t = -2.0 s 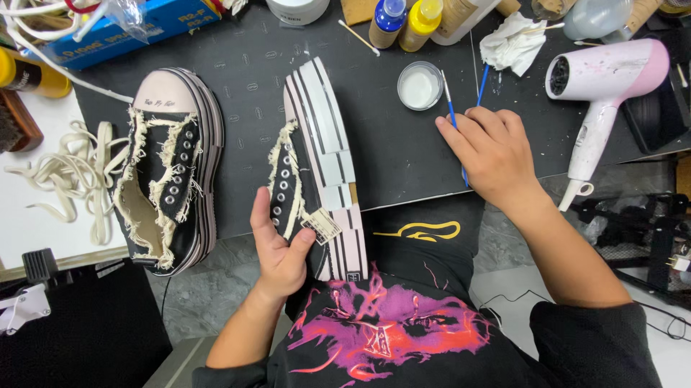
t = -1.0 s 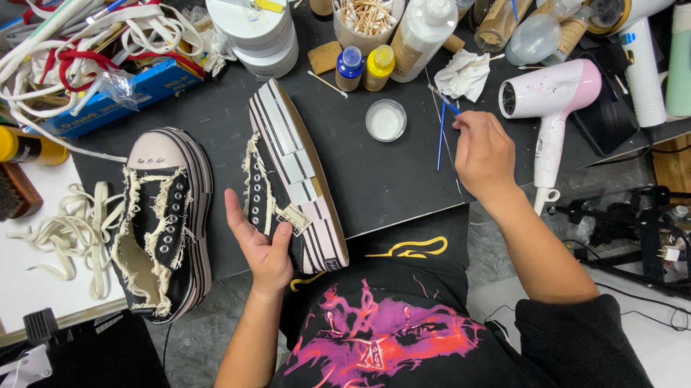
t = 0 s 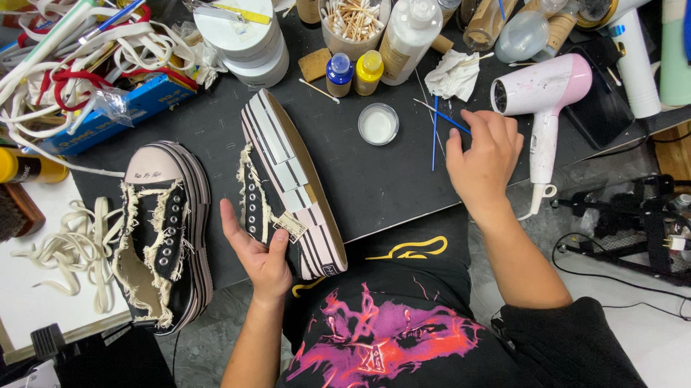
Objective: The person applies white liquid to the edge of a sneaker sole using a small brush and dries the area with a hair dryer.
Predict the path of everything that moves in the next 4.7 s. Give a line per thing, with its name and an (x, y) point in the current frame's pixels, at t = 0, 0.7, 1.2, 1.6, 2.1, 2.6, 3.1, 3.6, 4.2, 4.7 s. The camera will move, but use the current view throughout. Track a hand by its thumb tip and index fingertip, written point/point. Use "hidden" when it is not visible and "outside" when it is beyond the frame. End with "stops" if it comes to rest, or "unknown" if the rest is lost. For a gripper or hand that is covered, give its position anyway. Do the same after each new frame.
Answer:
black platform sneaker with white-painted sole edge: (287, 186) (279, 191) (276, 198) (278, 197) (280, 191) (281, 189) (276, 189) (275, 193) (281, 195) (285, 193)
pink and white hair dryer: (543, 91) (550, 111) (386, 144) (362, 168) (366, 158) (389, 151) (376, 157) (365, 168) (359, 192) (377, 190)
thin blue fine-point brush: (448, 120) (442, 134) stops
left hand: (283, 230)/(226, 201) (272, 226)/(232, 195) (274, 234)/(233, 202) (279, 235)/(237, 201) (286, 239)/(241, 202) (286, 241)/(241, 203) (282, 238)/(244, 202) (283, 241)/(239, 202) (290, 245)/(238, 202) (297, 258)/(242, 217)
right hand: (453, 134)/(461, 116) (525, 182)/(553, 147) (412, 184)/(424, 161) (398, 185)/(399, 162) (391, 178)/(395, 154) (395, 178)/(411, 161) (380, 181)/(388, 164) (383, 186)/(387, 173) (385, 198)/(390, 178) (393, 180)/(399, 165)

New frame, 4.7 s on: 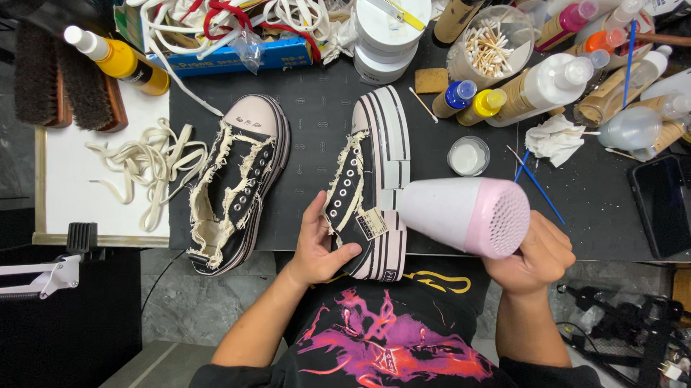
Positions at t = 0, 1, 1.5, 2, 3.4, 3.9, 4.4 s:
pink and white hair dryer: (465, 217) (483, 278) (496, 248) (492, 228) (457, 202) (464, 201) (467, 200)
left hand: (356, 249)/(322, 191) (349, 258)/(324, 205) (352, 262)/(329, 208) (356, 262)/(334, 207) (348, 242)/(327, 184) (348, 243)/(326, 185) (347, 222)/(326, 171)
right hand: (489, 215)/(504, 203) (505, 243)/(509, 241) (497, 223)/(508, 217) (484, 220)/(502, 213) (473, 221)/(494, 211) stops

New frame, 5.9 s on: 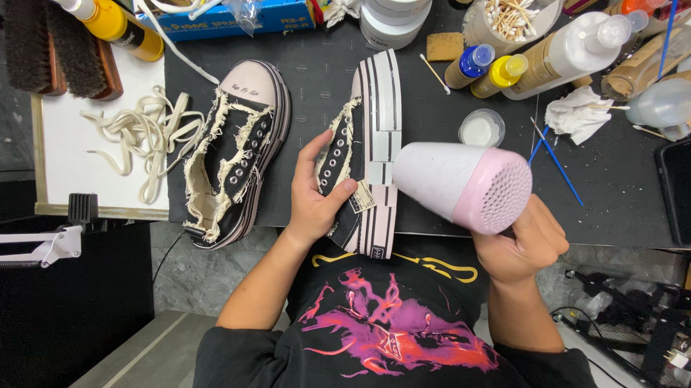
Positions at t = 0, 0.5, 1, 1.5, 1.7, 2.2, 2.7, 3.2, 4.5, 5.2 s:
pink and white hair dryer: (464, 186) (472, 174) (466, 182) (456, 179) (466, 169) (459, 170) (461, 176) (450, 181) (443, 175) (557, 169)
right hand: (478, 196)/(496, 187) (477, 201)/(496, 186) (476, 203)/(497, 189) (472, 202)/(494, 191) (474, 201)/(496, 190) (477, 206)/(502, 188) (479, 206)/(505, 189) (474, 205)/(501, 188) (465, 213)/(490, 192) (529, 200)/(568, 186)

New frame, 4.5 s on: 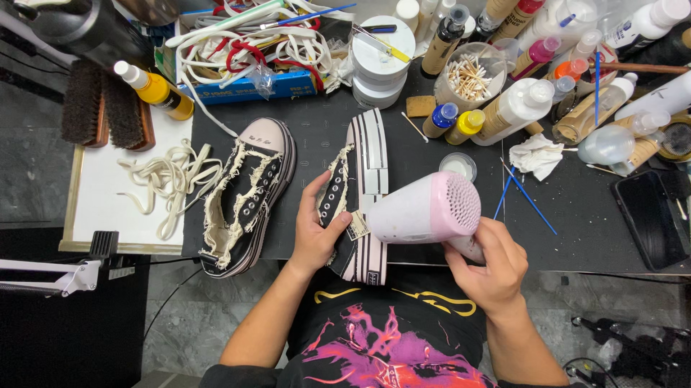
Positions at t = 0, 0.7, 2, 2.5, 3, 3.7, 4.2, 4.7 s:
pink and white hair dryer: (426, 209) (520, 201) (421, 212) (425, 218) (430, 222) (424, 218) (377, 216) (384, 210)
left hand: (347, 214)/(329, 175) (349, 216)/(330, 176) (349, 214)/(329, 174) (343, 209)/(329, 175) (330, 200)/(333, 179) (321, 214)/(312, 193) (308, 220)/(310, 220) (326, 198)/(325, 182)
right hand: (448, 242)/(465, 220) (501, 229)/(530, 215) (454, 229)/(461, 213) (457, 231)/(467, 217) (459, 232)/(468, 218) (463, 237)/(469, 218) (448, 235)/(435, 201) (447, 231)/(438, 198)

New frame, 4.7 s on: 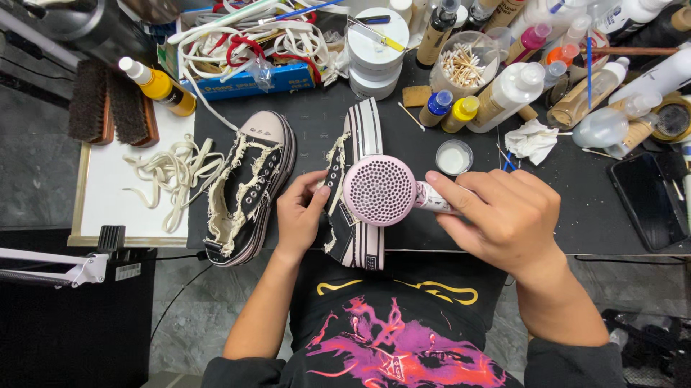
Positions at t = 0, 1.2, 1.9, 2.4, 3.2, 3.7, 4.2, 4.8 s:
pink and white hair dryer: (382, 191) (398, 194) (389, 204) (382, 210) (382, 199) (386, 202) (407, 177) (441, 182)
left hand: (327, 188)/(327, 173) (322, 193)/(321, 179) (322, 192)/(320, 179) (308, 184)/(307, 179) (290, 212)/(286, 196) (291, 231)/(287, 214) (290, 225)/(281, 206) (343, 238)/(321, 206)
right hand: (444, 211)/(433, 176) (445, 211)/(445, 181) (442, 215)/(437, 187) (441, 219)/(432, 193) (441, 215)/(432, 187) (442, 218)/(436, 188) (457, 202)/(455, 173) (472, 203)/(485, 185)

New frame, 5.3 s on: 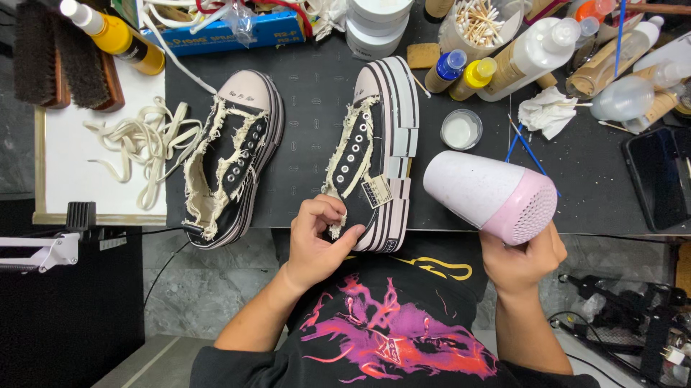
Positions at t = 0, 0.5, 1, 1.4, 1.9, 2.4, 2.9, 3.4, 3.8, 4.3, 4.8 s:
pink and white hair dryer: (492, 196) (472, 193) (456, 205) (467, 215) (467, 206) (468, 198) (482, 195) (494, 194) (475, 204) (483, 197) (495, 200)
left hand: (360, 229)/(333, 214) (365, 230)/(344, 212) (364, 232)/(346, 212) (365, 230)/(347, 211) (362, 229)/(347, 209) (356, 233)/(333, 218) (362, 258)/(348, 231) (372, 261)/(358, 238) (374, 260)/(361, 241) stops
right hand: (487, 212)/(511, 200) (482, 209)/(508, 198) (480, 216)/(504, 202) (473, 240)/(495, 209) (481, 229)/(490, 204) (470, 225)/(481, 201) (471, 221)/(486, 196) (481, 222)/(499, 196) (481, 221)/(488, 205) (482, 220)/(492, 202) (489, 216)/(506, 194)

